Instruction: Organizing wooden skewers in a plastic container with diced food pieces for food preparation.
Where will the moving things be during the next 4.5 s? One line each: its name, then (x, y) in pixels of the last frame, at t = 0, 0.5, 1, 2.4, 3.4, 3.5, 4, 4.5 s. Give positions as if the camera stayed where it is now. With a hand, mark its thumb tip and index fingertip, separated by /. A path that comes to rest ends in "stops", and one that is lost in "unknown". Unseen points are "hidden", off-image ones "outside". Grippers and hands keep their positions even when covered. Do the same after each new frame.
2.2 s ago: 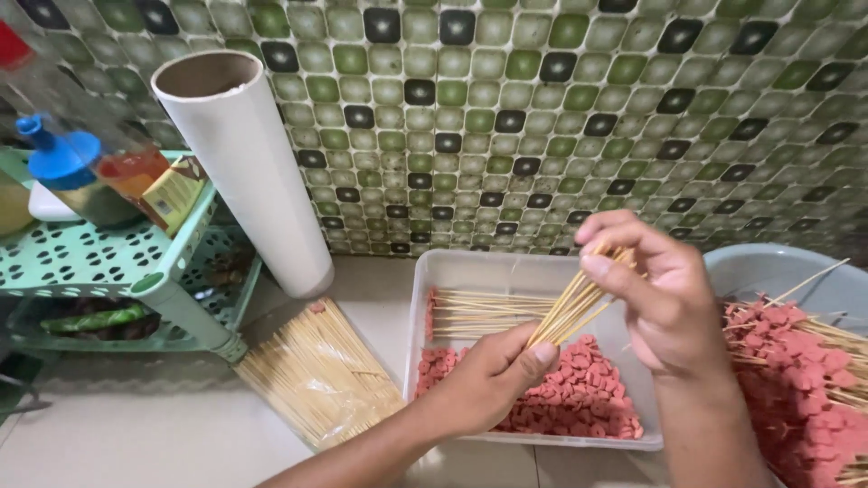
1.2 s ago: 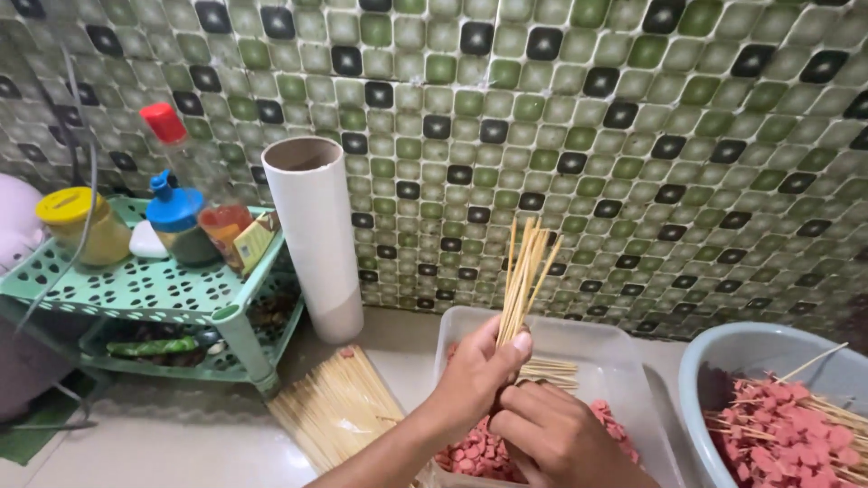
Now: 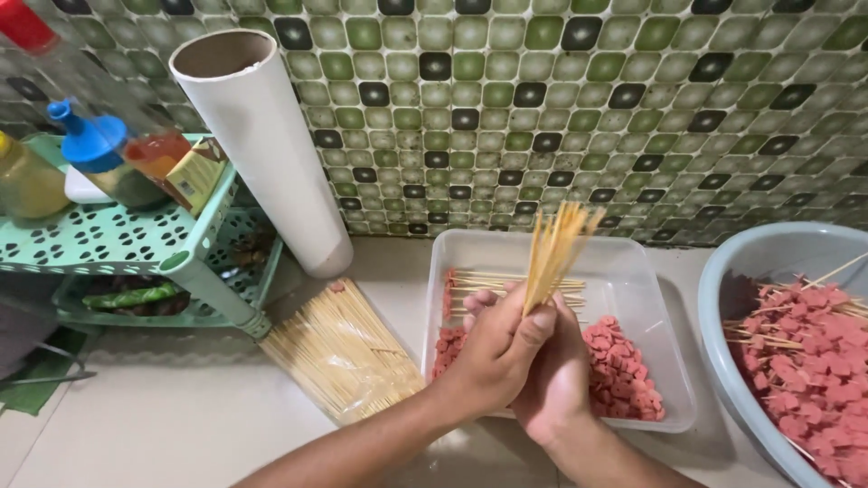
bundle of wooden skewers: (545, 271) (570, 266) (580, 271) (563, 260) (558, 282) (560, 284) (490, 244) (519, 263)
left hand: (548, 312)/(558, 324) (547, 319)/(555, 354) (550, 329)/(576, 332) (543, 319)/(547, 348) (556, 329)/(584, 322) (563, 340)/(590, 317) (529, 290)/(548, 276) (555, 315)/(579, 303)
right hand: (533, 305)/(514, 286) (540, 303)/(516, 287) (548, 296)/(514, 286) (541, 300)/(506, 298) (547, 292)/(509, 283) (548, 295)/(509, 276) (585, 274)/(537, 263) (579, 278)/(531, 267)

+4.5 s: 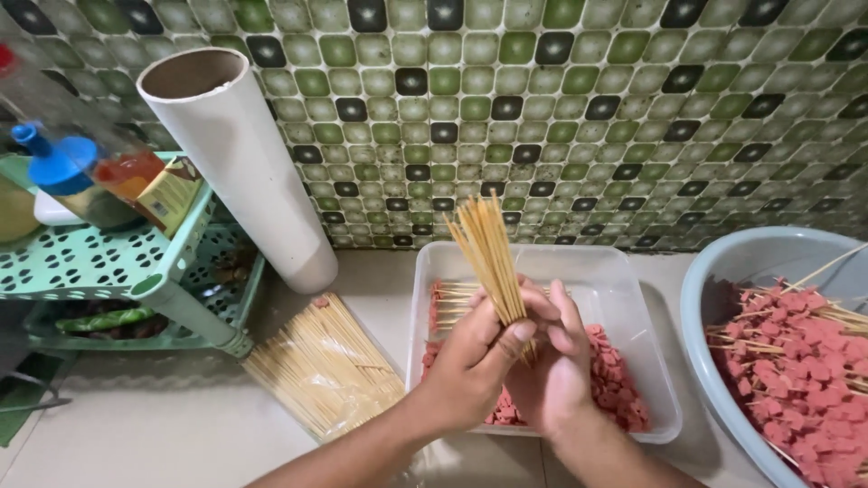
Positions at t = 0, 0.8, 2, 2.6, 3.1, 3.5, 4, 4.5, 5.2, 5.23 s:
bundle of wooden skewers: (498, 274) (542, 271) (506, 297) (487, 291) (478, 272) (465, 280) (473, 270) (480, 277) (488, 282) (488, 282)
left hand: (532, 327)/(556, 314) (531, 348)/(541, 344) (486, 281)/(434, 182) (494, 289)/(525, 290) (487, 284)/(516, 281) (485, 286)/(506, 280) (485, 284)/(515, 256) (482, 282)/(507, 268) (490, 287)/(479, 217) (490, 288)/(480, 216)
right hand: (559, 286)/(512, 277) (531, 305)/(494, 296) (512, 313)/(496, 330) (502, 336)/(473, 306) (493, 336)/(485, 259) (576, 263)/(540, 261) (501, 322)/(478, 288) (496, 323)/(471, 314) (507, 314)/(487, 321) (507, 314)/(489, 324)

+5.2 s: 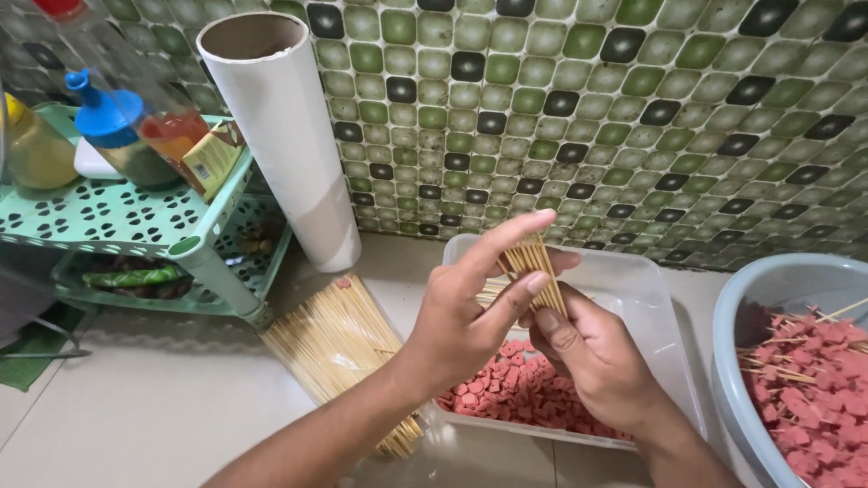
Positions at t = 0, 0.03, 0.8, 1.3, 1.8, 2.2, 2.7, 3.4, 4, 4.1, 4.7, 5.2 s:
bundle of wooden skewers: (537, 281) (537, 281) (580, 310) (554, 326) (560, 320) (593, 310) (595, 313) (591, 318) (591, 315) (591, 315) (593, 315) (571, 318)
pink sausage slice: hidden hidden hidden hidden hidden (546, 337) (532, 269) (529, 273) (536, 276) (537, 276) (539, 279) hidden
left hand: (545, 286)/(546, 212) (544, 286)/(547, 212) (483, 347)/(511, 355) (476, 359)/(499, 373) (488, 366)/(492, 376) (547, 346)/(554, 336) (524, 275)/(535, 262) (520, 270)/(539, 265) (529, 283)/(541, 270) (529, 283)/(542, 271) (531, 281)/(542, 270) (561, 351)/(562, 347)
right hand: (548, 316)/(524, 321) (548, 316)/(526, 324) (585, 334)/(563, 338) (567, 358)/(545, 349) (569, 353)/(545, 336) (587, 328)/(564, 320) (582, 345)/(572, 312) (580, 348)/(571, 319) (579, 344)/(569, 317) (580, 344)/(571, 317) (584, 342)/(571, 320) (571, 350)/(556, 333)

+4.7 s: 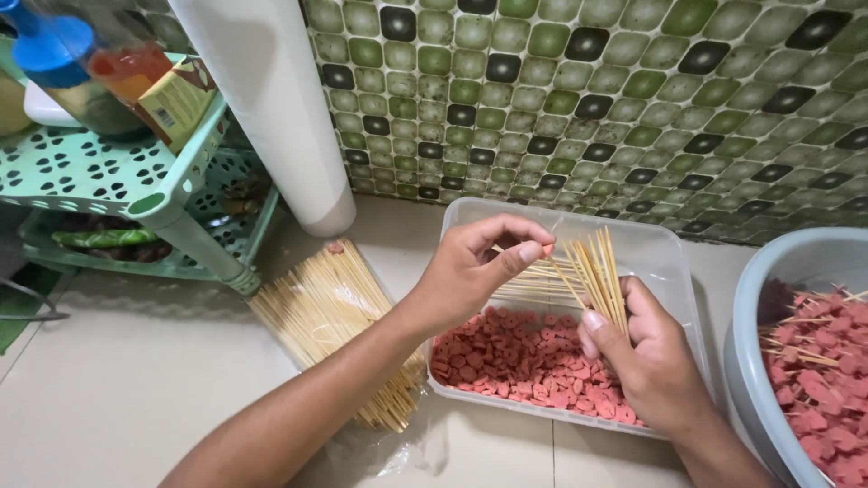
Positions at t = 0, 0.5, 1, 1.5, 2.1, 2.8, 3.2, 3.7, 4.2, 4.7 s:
bundle of wooden skewers: (605, 291) (579, 294) (538, 282) (511, 229) (504, 230) (574, 273) (569, 286) stops
left hand: (538, 253)/(551, 240) (569, 334)/(571, 329) (572, 432)/(542, 408) (571, 433)/(538, 409) (576, 426)/(544, 402) (500, 312)/(511, 311) (478, 321)/(506, 334) (481, 325)/(497, 341) (470, 331)/(484, 346) (463, 338)/(473, 348)
right hand: (593, 321)/(579, 296) (578, 329)/(562, 310) (556, 317)/(554, 295) (531, 243)/(521, 235) (522, 247)/(517, 228) (579, 306)/(558, 291) (578, 313)/(560, 302) (577, 321)/(566, 302) (577, 323)/(569, 312) (577, 318)/(563, 313)

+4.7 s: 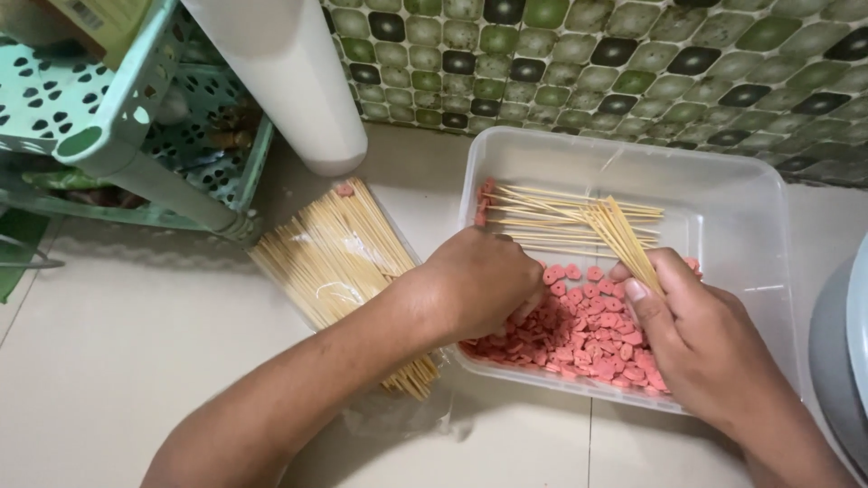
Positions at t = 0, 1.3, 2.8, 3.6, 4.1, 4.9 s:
bundle of wooden skewers: (629, 249) (675, 249) (673, 251) (678, 241) (674, 230) (557, 175)
pink sausage slice: hidden (608, 184) (611, 198) (601, 193) (590, 189) hidden
left hand: (492, 306)/(504, 318) (590, 189)/(597, 183) (596, 197)/(611, 189) (592, 191)/(598, 189) (662, 335)/(640, 322) (604, 438)/(569, 404)
right hand: (638, 291)/(619, 282) (662, 289)/(654, 247) (659, 286)/(639, 258) (665, 279)/(644, 265) (666, 272)/(645, 265) (569, 199)/(564, 191)

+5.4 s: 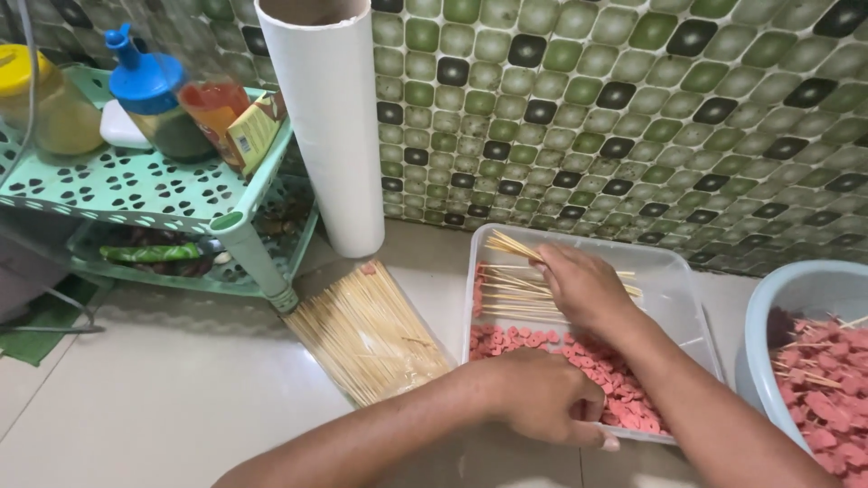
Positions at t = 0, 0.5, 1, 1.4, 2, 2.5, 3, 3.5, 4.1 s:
bundle of wooden skewers: (532, 255) (530, 253) (584, 261) (597, 317) (624, 311) (623, 315) (620, 311) (628, 309) (645, 320)
left hand: (604, 445)/(574, 429) (604, 442)/(573, 427) (611, 404)/(582, 403) (538, 348)/(546, 345) (527, 381)/(555, 393) (506, 363)/(533, 382) (506, 364)/(523, 378) (526, 394)/(526, 381) (582, 291)/(581, 275)
right hand: (546, 271)/(540, 258) (547, 269)/(543, 258) (587, 286)/(568, 282) (605, 345)/(583, 337) (619, 339)/(602, 329) (619, 344)/(601, 334) (616, 341)/(598, 330) (624, 339)/(601, 323) (630, 342)/(623, 320)

